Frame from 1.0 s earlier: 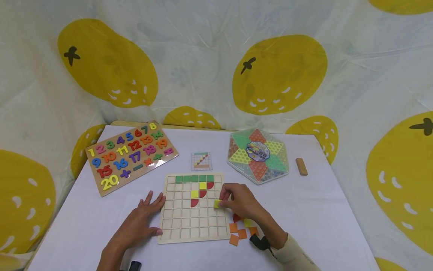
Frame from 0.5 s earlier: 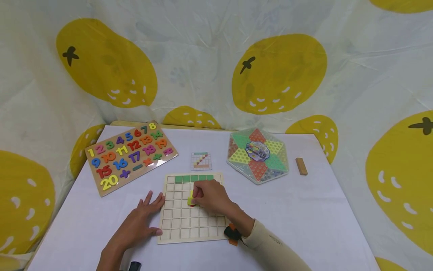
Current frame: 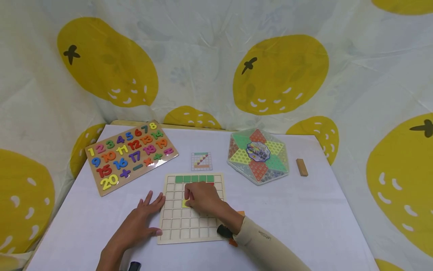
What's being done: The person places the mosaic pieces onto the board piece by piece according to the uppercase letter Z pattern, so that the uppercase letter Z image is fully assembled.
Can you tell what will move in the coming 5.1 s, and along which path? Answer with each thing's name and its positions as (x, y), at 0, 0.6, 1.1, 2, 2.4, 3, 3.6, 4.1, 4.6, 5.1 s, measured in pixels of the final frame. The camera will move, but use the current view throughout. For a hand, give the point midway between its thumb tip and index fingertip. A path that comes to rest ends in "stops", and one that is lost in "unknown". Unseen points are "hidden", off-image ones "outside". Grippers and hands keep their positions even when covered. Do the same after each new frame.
red quarter-circle tile: (237, 218) (237, 218) (237, 218) (233, 213) (233, 214) (227, 212) (192, 211) (185, 213) stops
yellow square tile: (248, 223) (248, 223) (248, 223) (243, 216) hidden hidden hidden (242, 214) stops
orange square tile: (241, 215) (241, 215) (241, 215) (238, 206) stops
right hand: (190, 204) (210, 195) (239, 204) (243, 209) (237, 214) (232, 214) (197, 212) (187, 215) (187, 213) (215, 201)

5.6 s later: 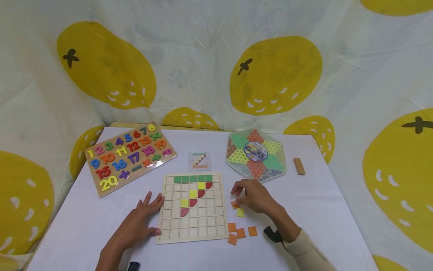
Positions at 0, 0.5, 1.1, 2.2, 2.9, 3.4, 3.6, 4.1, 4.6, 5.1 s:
yellow square tile: (240, 212) (240, 212) (227, 210) (179, 209) (175, 212) stops
right hand: (238, 201) (246, 214) (232, 211) (183, 211) (178, 214) (197, 204) (213, 202) (244, 212) (247, 214) (239, 212)

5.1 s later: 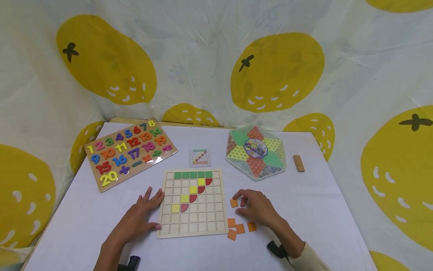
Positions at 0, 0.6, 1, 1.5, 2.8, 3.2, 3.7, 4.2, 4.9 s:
orange square tile: (234, 202) (230, 205) (229, 205) (230, 207) (177, 215) (175, 218) stops
right hand: (239, 208) (236, 208) (235, 208) (233, 207) (181, 215) (178, 218) (187, 218) (231, 215) (237, 221)

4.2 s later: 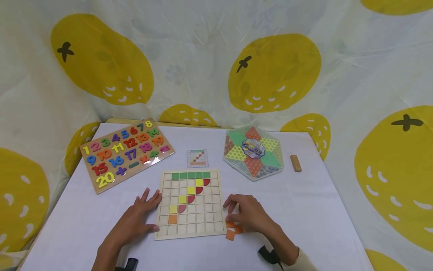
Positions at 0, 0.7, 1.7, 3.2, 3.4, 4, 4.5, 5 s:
orange square tile: (229, 224) (230, 225) (225, 216) (182, 219) stops
orange square tile: (230, 235) (230, 235) (230, 235) hidden hidden (231, 233) (232, 223) (232, 221)
right hand: (229, 215) (235, 222) (227, 215) (188, 220) (201, 219) (232, 233) (234, 226) (234, 223)

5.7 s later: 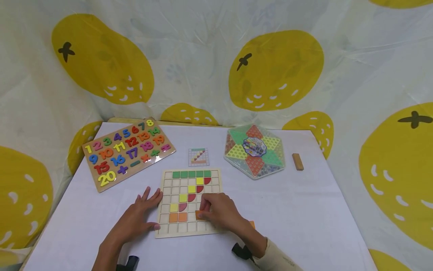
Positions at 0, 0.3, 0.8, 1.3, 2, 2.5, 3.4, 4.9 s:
orange square tile: (241, 224) (241, 224) (241, 224) (241, 224) (237, 224) (218, 216) (201, 216) (201, 216)
orange square tile: (252, 224) (252, 224) (252, 224) (252, 224) (252, 224) (252, 224) (252, 224) (237, 221)
right hand: (203, 216) (195, 215) (200, 216) (236, 217) (241, 225) (223, 215) (205, 216) (240, 221)

